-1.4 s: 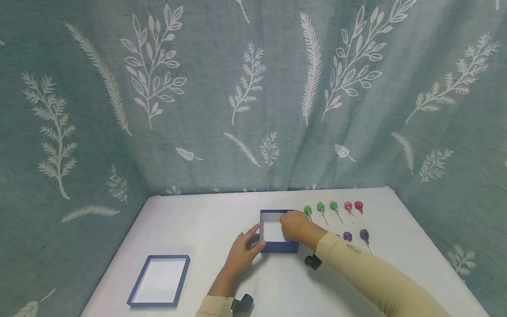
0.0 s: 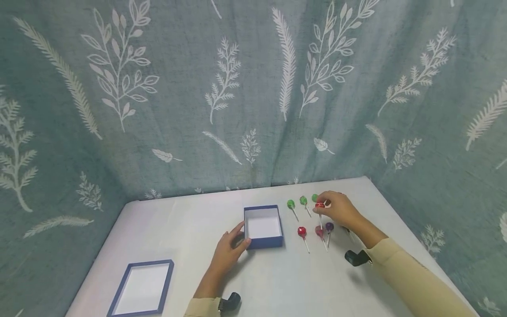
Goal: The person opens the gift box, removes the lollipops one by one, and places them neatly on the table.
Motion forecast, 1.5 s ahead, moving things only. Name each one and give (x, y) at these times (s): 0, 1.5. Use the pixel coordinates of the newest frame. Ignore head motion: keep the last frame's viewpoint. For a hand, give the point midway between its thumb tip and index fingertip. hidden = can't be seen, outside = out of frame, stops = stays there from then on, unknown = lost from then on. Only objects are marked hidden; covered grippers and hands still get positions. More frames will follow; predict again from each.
red lollipop: (319, 207) (356, 222)
right hand: (307, 206) (345, 219)

